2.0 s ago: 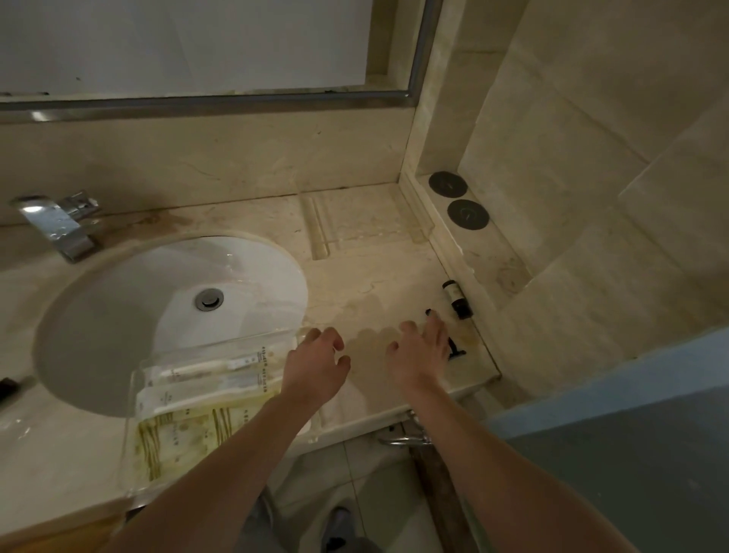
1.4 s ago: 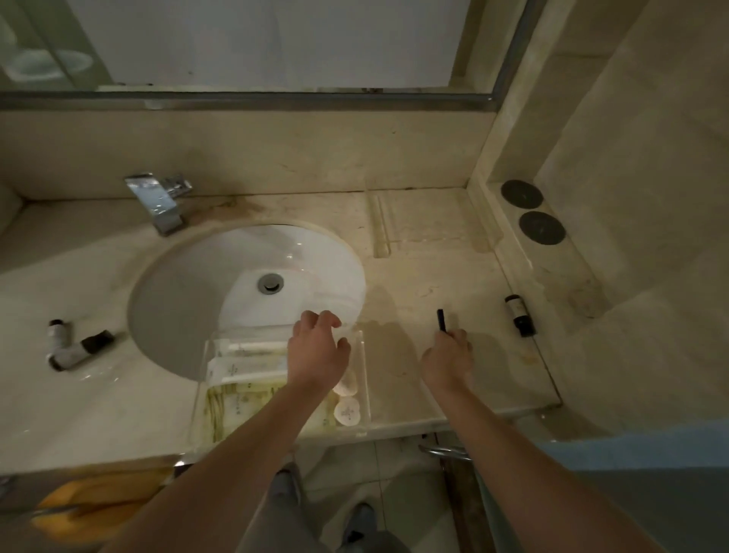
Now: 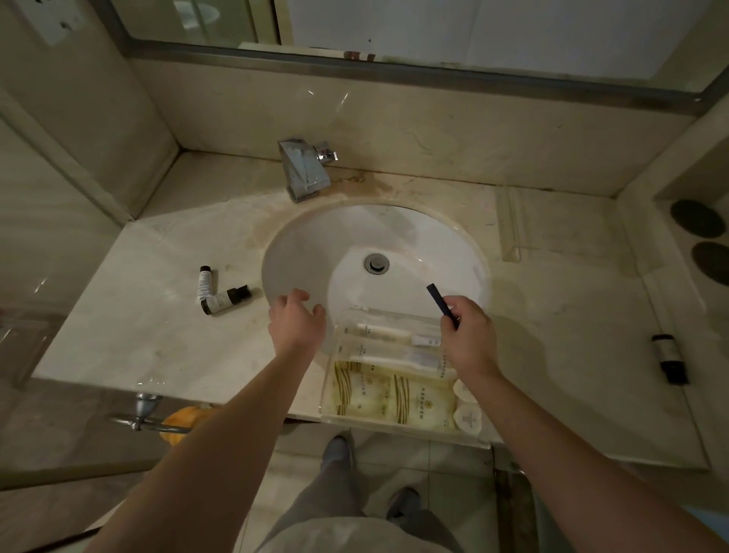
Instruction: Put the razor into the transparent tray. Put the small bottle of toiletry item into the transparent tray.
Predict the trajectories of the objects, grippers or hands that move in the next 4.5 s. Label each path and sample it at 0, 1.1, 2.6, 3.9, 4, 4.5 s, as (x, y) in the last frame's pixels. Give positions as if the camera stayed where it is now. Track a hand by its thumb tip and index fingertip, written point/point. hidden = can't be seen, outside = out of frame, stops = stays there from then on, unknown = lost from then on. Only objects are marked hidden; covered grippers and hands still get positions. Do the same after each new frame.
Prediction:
dark blue razor: (442, 304) (462, 320) (425, 346) (440, 349) stops
small dark toiletry bottle: (226, 300) (226, 300) (226, 300) (240, 296) (239, 293) (243, 288)
small white tube with black cap: (205, 283) (205, 283) (205, 283) (207, 276) (210, 277) (219, 278)
left hand: (315, 306)/(305, 295) (349, 320)/(334, 303) (349, 324)/(335, 310) (235, 292)/(230, 287) stops
right hand: (448, 317)/(443, 300) (466, 328)/(461, 324) (427, 349)/(423, 344) (305, 293)/(305, 297) (301, 293)/(300, 297) (280, 289)/(279, 291)

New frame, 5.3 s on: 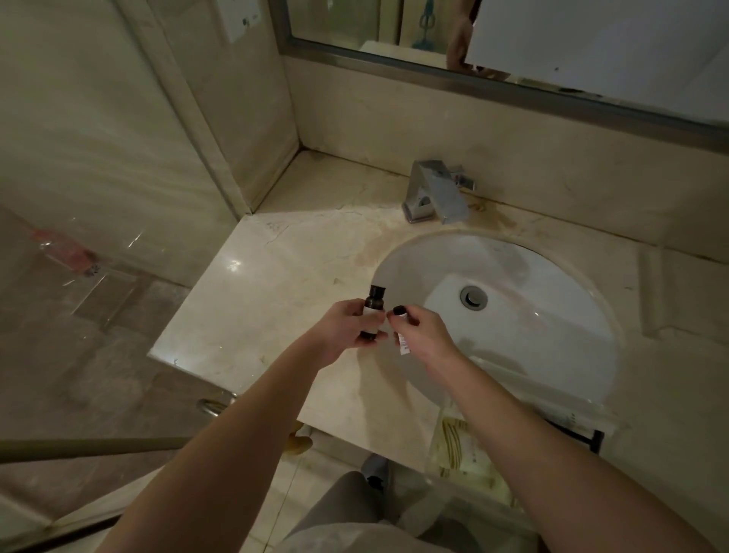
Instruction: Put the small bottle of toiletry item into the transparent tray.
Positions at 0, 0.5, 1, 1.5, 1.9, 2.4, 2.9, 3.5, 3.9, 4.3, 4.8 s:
small dark toiletry bottle: (371, 312) (461, 349) (537, 438) (556, 465) (523, 443) (483, 433) (499, 455) (534, 480) (551, 480) stops
small white tube with black cap: (402, 331) (495, 379) (582, 459) (601, 486) (587, 493) (547, 437) (513, 421) (563, 442) stops
left hand: (384, 318)/(384, 315) (449, 337)/(460, 338) (499, 416)/(520, 405) (508, 449)/(513, 426) (483, 430)/(480, 401) (447, 424)/(442, 396) (456, 441)/(455, 414) (472, 443)/(486, 429) (536, 463)/(548, 428) (589, 447)/(590, 428) (597, 441)/(591, 422)
right hand: (391, 317)/(388, 319) (493, 349)/(498, 356) (567, 414)/(562, 425) (575, 467)/(580, 460) (549, 464)/(558, 453) (521, 413)/(530, 410) (504, 405)/(499, 394) (595, 444)/(590, 438) (711, 501)/(718, 481) outside outside

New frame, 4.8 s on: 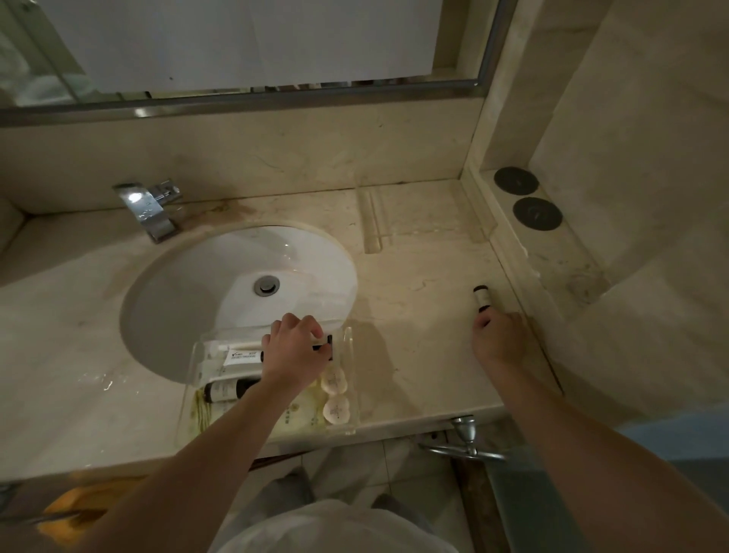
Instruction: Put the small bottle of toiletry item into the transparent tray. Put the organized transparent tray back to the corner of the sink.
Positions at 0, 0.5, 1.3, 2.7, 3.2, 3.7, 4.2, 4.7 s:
transparent tray with toiletries: (269, 387) (269, 387) (269, 387) (295, 364) (400, 313) (432, 275) (410, 267) (402, 269)
small dark toiletry bottle: (483, 300) (349, 320) (290, 365) (416, 252) stops
left hand: (322, 345)/(319, 333) (312, 325)/(303, 310) (250, 386)/(253, 352) (224, 344)/(227, 353) (337, 283)/(339, 292) (371, 256)/(373, 263) (349, 249)/(351, 258) (369, 255)/(349, 268)
right hand: (485, 320)/(480, 323) (359, 340)/(373, 336) (287, 375)/(283, 358) (382, 362)/(374, 374) (481, 322)/(474, 332) (504, 281)/(498, 288) (476, 263)/(471, 271) (469, 263)/(463, 282)

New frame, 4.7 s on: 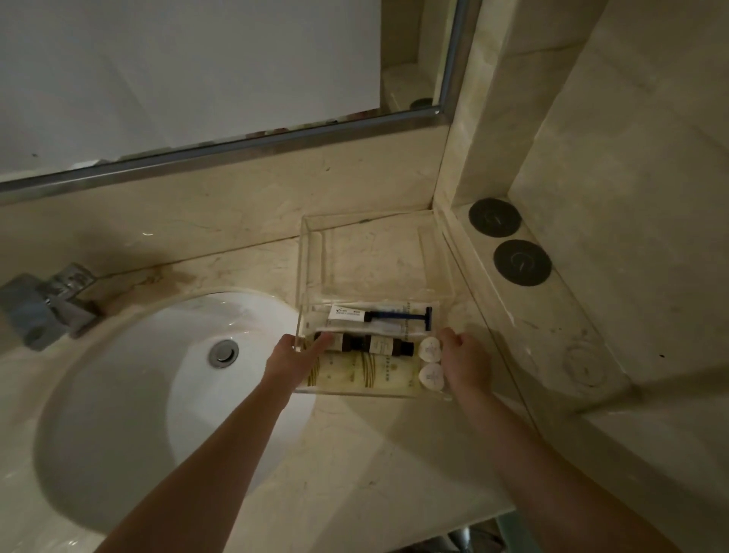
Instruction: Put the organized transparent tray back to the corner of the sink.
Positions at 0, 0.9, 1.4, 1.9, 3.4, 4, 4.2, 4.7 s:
transparent tray with toiletries: (370, 347) (372, 318) (371, 314) (371, 311) (372, 277) (376, 263) (380, 257) (381, 252)
clear acrylic outer case: (371, 260) (371, 260) (371, 260) (371, 260) (372, 262) (376, 255) (380, 247) (381, 243)
left hand: (329, 334)/(308, 346) (336, 309)/(307, 329) (335, 306)/(306, 325) (342, 307)/(310, 323) (328, 294)/(307, 296) (336, 293)/(317, 300) (347, 289)/(328, 299) (350, 283)/(324, 298)
right hand: (447, 329)/(443, 351) (404, 309)/(446, 307) (404, 305)/(448, 307) (380, 312)/(399, 304) (434, 290)/(448, 290) (432, 276)/(457, 277) (432, 263)/(458, 266) (422, 264)/(469, 267)

